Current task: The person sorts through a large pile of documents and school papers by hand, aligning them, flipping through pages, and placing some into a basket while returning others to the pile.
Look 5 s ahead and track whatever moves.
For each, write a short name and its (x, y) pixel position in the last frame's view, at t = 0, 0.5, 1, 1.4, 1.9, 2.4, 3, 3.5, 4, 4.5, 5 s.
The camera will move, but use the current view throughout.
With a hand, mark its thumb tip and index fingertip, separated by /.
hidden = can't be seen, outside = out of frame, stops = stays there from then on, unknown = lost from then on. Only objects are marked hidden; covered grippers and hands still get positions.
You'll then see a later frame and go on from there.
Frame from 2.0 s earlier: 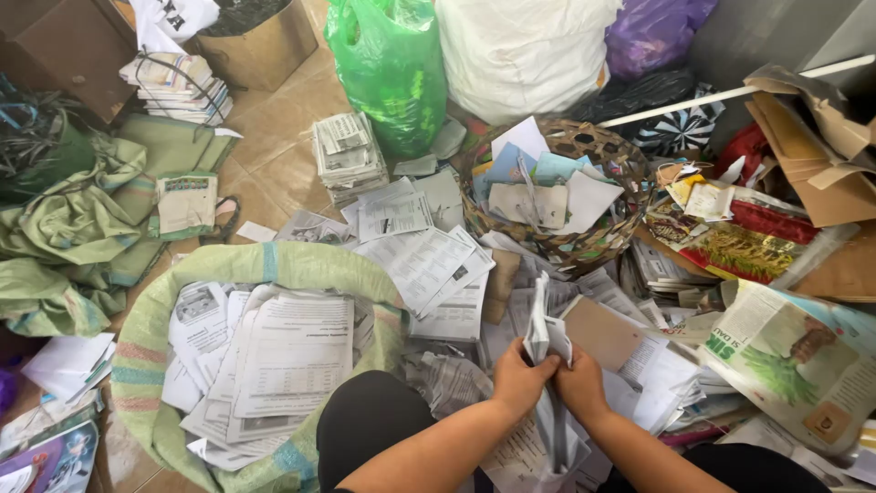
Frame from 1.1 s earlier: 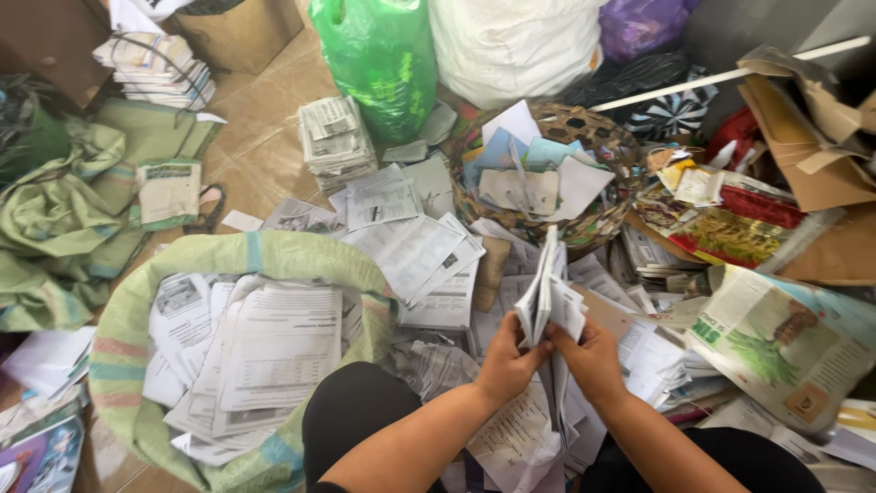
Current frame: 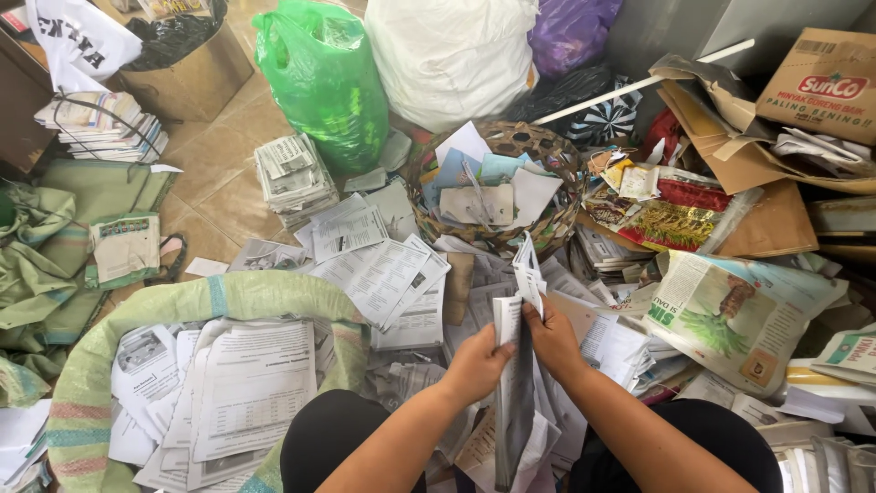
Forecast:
stack of printed booklet pages: (519, 349) (499, 339) (503, 317) (500, 322) (499, 327) (500, 331) (501, 326) (505, 326) (505, 328) (503, 324) (504, 320)
left hand: (512, 348)/(504, 339) (490, 327)/(489, 312) (496, 335)/(496, 317) (488, 329)/(491, 316) (490, 329)/(492, 321) (487, 326)/(488, 323) (490, 331)/(490, 322) (490, 329)/(490, 323) (493, 328)/(494, 325) (489, 331)/(492, 329) (489, 324)/(493, 319)
right hand: (526, 303)/(517, 294) (503, 333)/(495, 325) (504, 332)/(497, 317) (503, 331)/(498, 313) (498, 340)/(497, 321) (500, 339)/(499, 320) (502, 337)/(500, 319) (503, 339)/(502, 319) (500, 346)/(502, 317) (501, 342)/(502, 319) (501, 336)/(502, 312)

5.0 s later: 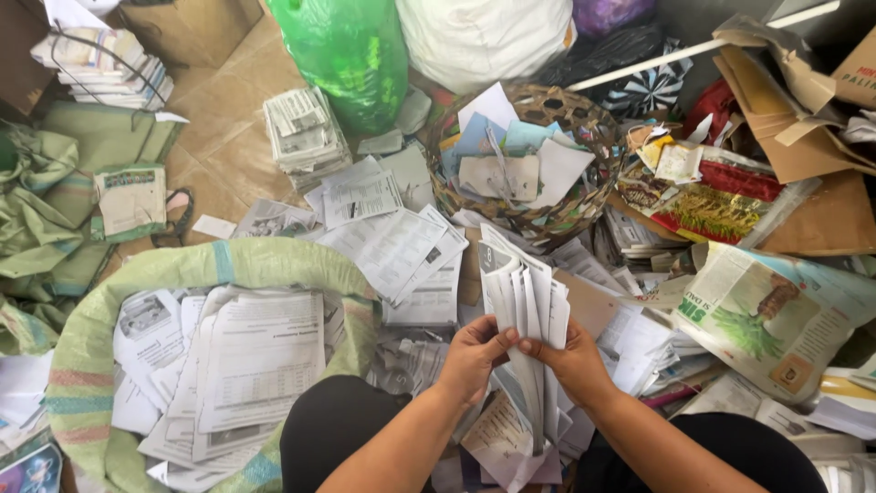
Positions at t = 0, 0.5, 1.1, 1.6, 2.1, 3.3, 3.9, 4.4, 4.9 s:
stack of printed booklet pages: (527, 326) (525, 327) (531, 336) (536, 318) (541, 340) (372, 277) (527, 331) (516, 325) (523, 320)
left hand: (511, 329)/(515, 322) (511, 328)/(514, 322) (510, 330)/(514, 325) (434, 294)/(449, 283) (429, 300)/(443, 284) (300, 290)/(311, 273) (504, 313)/(512, 313) (497, 308)/(504, 305) (506, 310)/(511, 300)
right hand: (523, 343)/(525, 316) (519, 346)/(523, 311) (550, 300)/(545, 292) (647, 262)/(642, 265) (660, 272)/(661, 273) (738, 287)/(741, 285) (548, 301)/(536, 299) (529, 314)/(520, 309) (534, 312)/(529, 301)

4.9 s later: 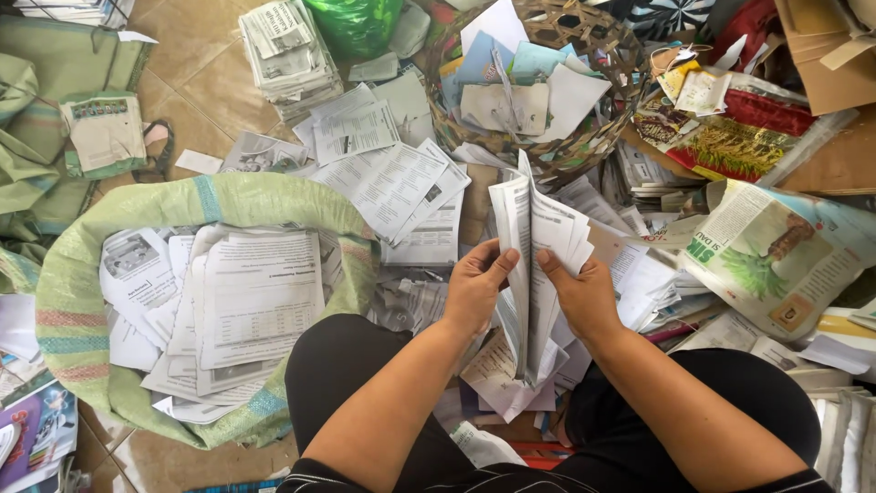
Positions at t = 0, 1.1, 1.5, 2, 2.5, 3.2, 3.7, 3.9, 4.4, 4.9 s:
stack of printed booklet pages: (531, 263) (532, 254) (530, 260) (532, 259) (530, 261) (511, 261) (505, 244) (507, 250) (499, 256) (588, 273)
sheaf of printed pages with a dark photo: hidden hidden hidden hidden hidden (587, 281) (646, 253) (644, 255) (630, 251) (648, 261)
left hand: (513, 253)/(517, 242) (506, 249)/(514, 238) (504, 250)/(513, 240) (504, 252)/(512, 241) (510, 252)/(516, 244) (483, 238)/(474, 239) (445, 233)/(451, 226) (439, 239)/(451, 240) (418, 224)/(435, 223) (502, 278)/(490, 262)
right hand: (543, 254)/(538, 243) (538, 261)/(537, 242) (528, 270)/(532, 242) (527, 271)/(532, 244) (527, 269)/(530, 245) (605, 216)/(597, 212) (734, 184)/(726, 185) (730, 187)/(721, 190) (718, 193)/(710, 192) (706, 223)/(694, 228)

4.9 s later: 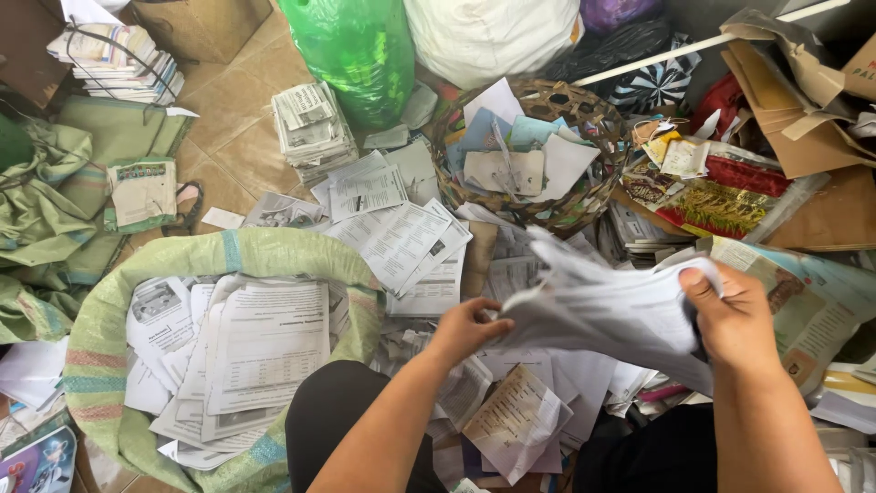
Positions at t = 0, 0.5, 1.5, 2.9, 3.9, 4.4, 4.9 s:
stack of printed booklet pages: (589, 315) (588, 350) (538, 363) (453, 301) (457, 339) (479, 361) (492, 325)
sheaf of printed pages with a dark photo: (643, 304) (629, 310) (607, 307) (722, 272) (482, 265) (394, 167) (345, 218)
loose printed sheet with gray boxes: hidden hidden hidden hidden hidden (461, 342) (488, 390)
left hand: (508, 319)/(497, 304) (553, 347)/(540, 323) (557, 346)/(532, 344) (418, 258)/(403, 264) (549, 344)/(540, 332) (548, 336)/(535, 331) (483, 280)/(475, 283)
right hand: (693, 270)/(683, 274) (673, 261)/(661, 264) (630, 247)/(623, 251) (835, 267)/(825, 256) (454, 208)/(454, 196) (423, 146)/(451, 125) (493, 360)/(510, 292)

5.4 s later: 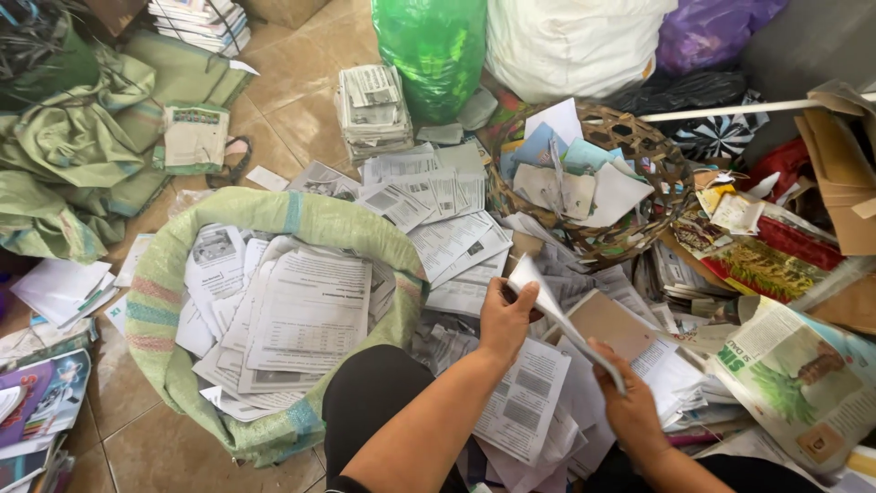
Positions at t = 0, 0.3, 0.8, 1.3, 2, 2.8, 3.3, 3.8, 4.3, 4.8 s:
stack of printed booklet pages: (564, 322) (589, 337) (581, 331) (577, 332) (573, 336) (573, 330) (595, 294) (576, 351) (593, 324) (593, 355)
left hand: (533, 284)/(525, 285) (612, 404)/(593, 323) (576, 340)/(576, 308) (572, 330)/(583, 326) (568, 327)/(577, 319) (570, 317)/(577, 314) (570, 315)/(560, 313) (599, 359)/(570, 333) (585, 309)/(552, 279) (588, 327)/(564, 324)
right hand: (596, 367)/(592, 345) (632, 328)/(623, 315) (577, 344)/(578, 307) (575, 347)/(603, 295) (571, 348)/(589, 294) (597, 314)/(583, 293) (643, 292)/(697, 254) (629, 293)/(621, 287) (658, 285)/(651, 287) (668, 283)/(659, 281)

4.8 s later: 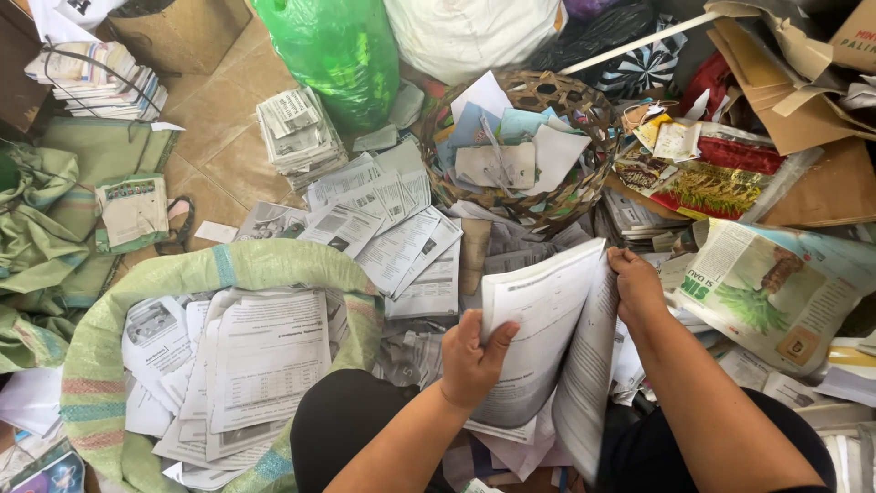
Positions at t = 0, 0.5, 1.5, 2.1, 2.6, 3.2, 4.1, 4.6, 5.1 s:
stack of printed booklet pages: (545, 342) (468, 303) (454, 299) (399, 292) (496, 323) (515, 305) (515, 314) (532, 313) (528, 338)
left hand: (514, 325)/(493, 326) (403, 272)/(404, 265) (357, 273)/(358, 267) (306, 284)/(307, 277) (469, 292)/(459, 294) (492, 297)/(494, 284) (505, 310)/(506, 299) (479, 307)/(480, 303) (501, 325)/(523, 305)
right hand: (611, 248)/(604, 247) (600, 258)/(601, 263) (602, 263)/(597, 278) (680, 274)/(680, 272) (554, 283)/(550, 288) (549, 294)/(569, 246) (528, 312)/(526, 291) (594, 269)/(588, 262) (551, 299)/(546, 291)

